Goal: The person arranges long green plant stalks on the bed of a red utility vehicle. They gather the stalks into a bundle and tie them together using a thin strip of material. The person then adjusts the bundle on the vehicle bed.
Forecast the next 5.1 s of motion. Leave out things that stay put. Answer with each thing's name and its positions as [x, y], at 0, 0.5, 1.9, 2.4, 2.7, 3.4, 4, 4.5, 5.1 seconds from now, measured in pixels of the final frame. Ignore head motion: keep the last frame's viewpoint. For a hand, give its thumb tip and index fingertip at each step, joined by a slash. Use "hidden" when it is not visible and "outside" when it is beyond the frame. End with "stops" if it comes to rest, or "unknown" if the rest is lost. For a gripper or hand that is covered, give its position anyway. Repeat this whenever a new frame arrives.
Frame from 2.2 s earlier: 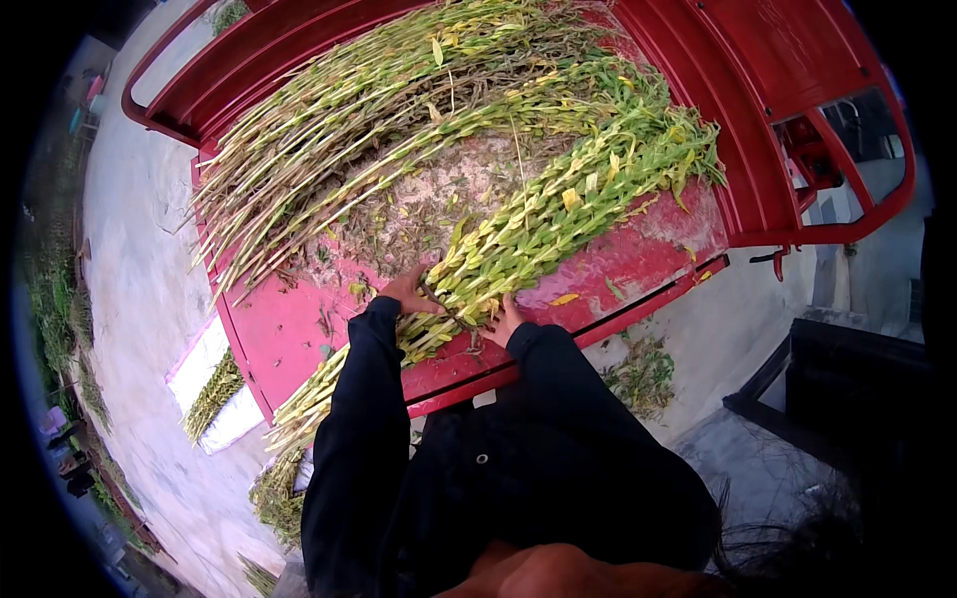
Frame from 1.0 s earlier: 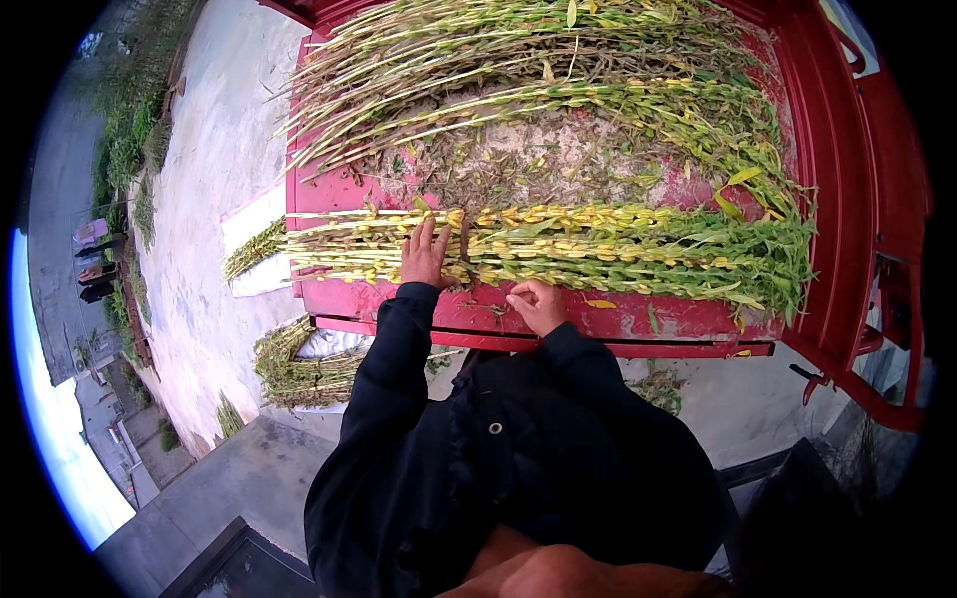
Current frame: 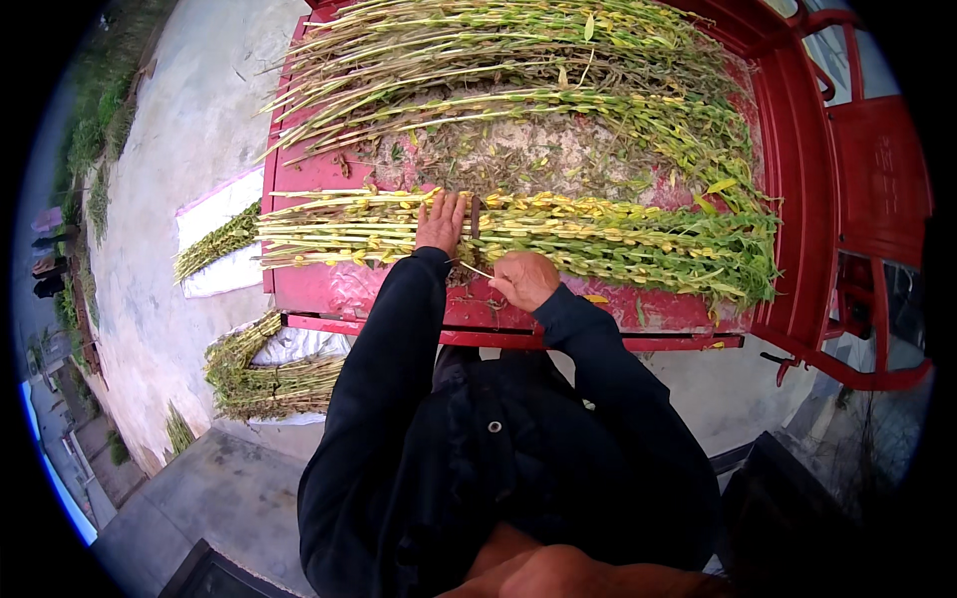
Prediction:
bundle of green sesame stalks: [516, 235] [521, 213] [503, 205] [503, 193] [506, 193] [503, 195] [508, 192] [503, 192] [496, 186]
thin brown tying strip: [476, 221] [476, 221] [478, 203] [476, 181] stops
short pale twig: [478, 272] [525, 340] hidden hidden hidden hidden hidden hidden hidden
left hand: [453, 239]/[462, 196] [454, 211]/[464, 174] [461, 238]/[485, 184] [470, 215]/[485, 159] [468, 214]/[485, 159] [472, 213]/[486, 159] [468, 216]/[485, 157] [469, 219]/[484, 160] [485, 232]/[481, 221]
right hand: [496, 281]/[508, 279] [528, 355]/[534, 338] [484, 220]/[484, 232] [481, 214]/[488, 222] [482, 226]/[485, 230] [482, 217]/[486, 224] [479, 236]/[479, 242] [479, 218]/[477, 222] [490, 214]/[492, 213]

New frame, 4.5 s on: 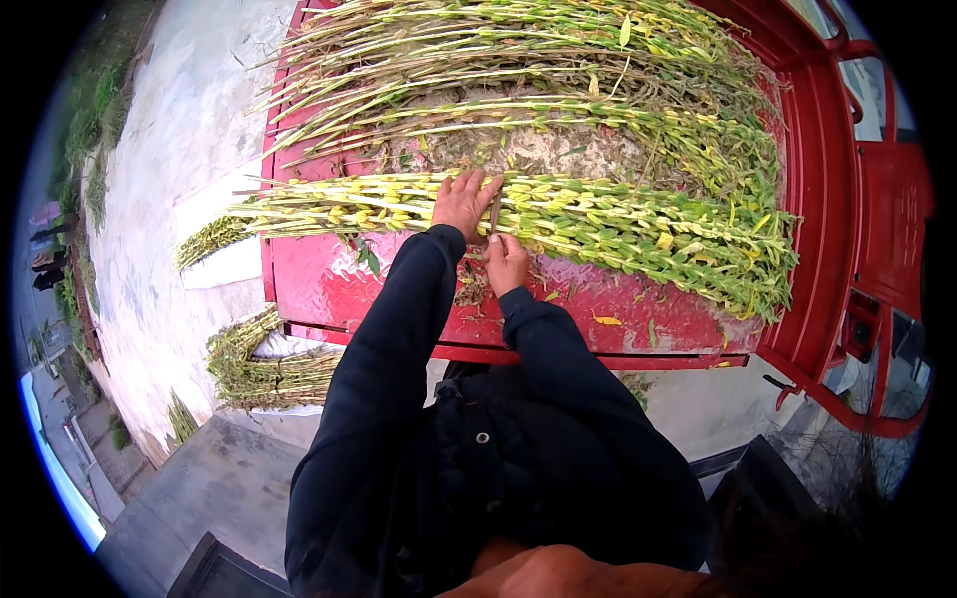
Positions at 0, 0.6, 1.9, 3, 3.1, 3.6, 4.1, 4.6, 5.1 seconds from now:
bundle of green sesame stalks: [519, 211] [512, 205] [512, 207] [494, 204] [491, 203] [490, 202] [500, 206] stops
thin brown tying strip: [495, 212] [499, 215] [502, 219] [498, 222] [496, 222] [503, 227] [513, 217] stops
left hand: [481, 238]/[500, 175] [498, 253]/[495, 241] [499, 246]/[498, 249] [499, 241]/[502, 244] [498, 241]/[502, 243] [502, 232]/[505, 235] [509, 238]/[508, 235] [510, 246]/[506, 241] [509, 246]/[506, 242]
right hand: [492, 237]/[490, 241] [506, 238]/[508, 237] [506, 242]/[510, 241] [508, 239]/[504, 236] [506, 238]/[503, 235] [503, 230]/[500, 225] [509, 235]/[508, 228] [527, 238]/[527, 236] [518, 239]/[518, 234]

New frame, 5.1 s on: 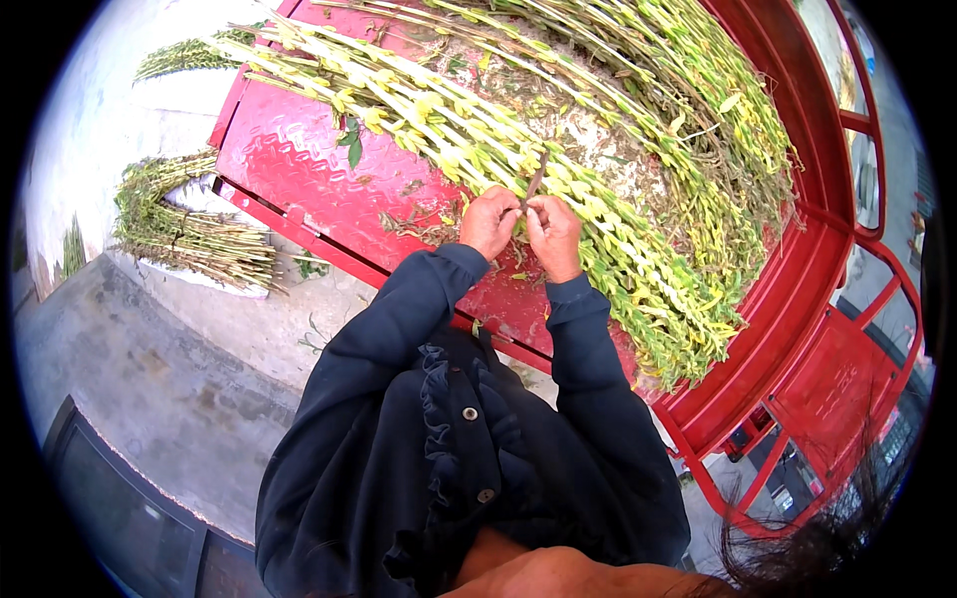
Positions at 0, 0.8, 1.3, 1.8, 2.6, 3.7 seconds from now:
left hand: [515, 213]/[516, 208] [515, 213]/[517, 207] [512, 212]/[510, 208] [503, 208]/[500, 205] [508, 212]/[503, 212] [496, 219]/[496, 217]
right hand: [531, 212]/[535, 207] [526, 212]/[528, 215] [524, 211]/[527, 216] [522, 210]/[527, 214] [521, 209]/[523, 214] [509, 220]/[513, 224]

